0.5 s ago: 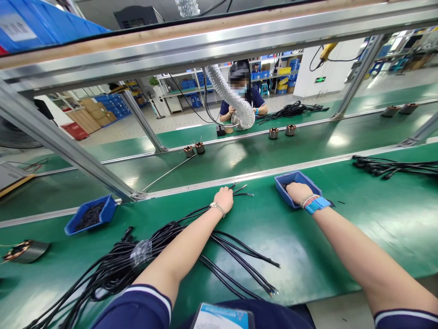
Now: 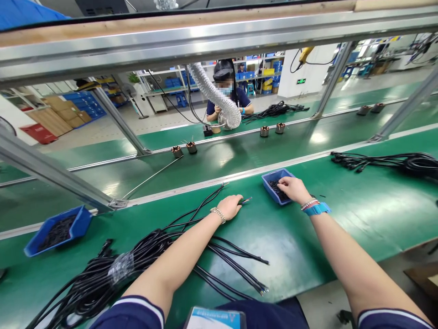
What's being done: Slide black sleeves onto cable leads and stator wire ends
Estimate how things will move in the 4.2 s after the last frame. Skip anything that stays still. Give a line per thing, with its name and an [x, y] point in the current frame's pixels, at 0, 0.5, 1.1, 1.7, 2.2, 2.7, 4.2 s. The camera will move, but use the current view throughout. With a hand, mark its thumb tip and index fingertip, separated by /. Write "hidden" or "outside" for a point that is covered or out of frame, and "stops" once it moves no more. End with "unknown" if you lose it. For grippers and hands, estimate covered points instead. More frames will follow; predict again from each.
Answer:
black cable with stripped leads: [239, 203] [235, 201] [233, 206] stops
small black sleeve: hidden [278, 181] [244, 199] [251, 194] [247, 198] [245, 206] [245, 202]
left hand: [239, 206]/[241, 201] [243, 201]/[243, 203] [244, 207]/[243, 211] [245, 209]/[242, 212] [244, 208]/[238, 210] [244, 212]/[243, 216] [243, 209]/[239, 211]
right hand: [279, 185]/[279, 187] [274, 181]/[276, 184] [243, 201]/[242, 202] [250, 198]/[248, 198] [246, 202]/[245, 205] [252, 195]/[246, 198] [256, 200]/[254, 199]

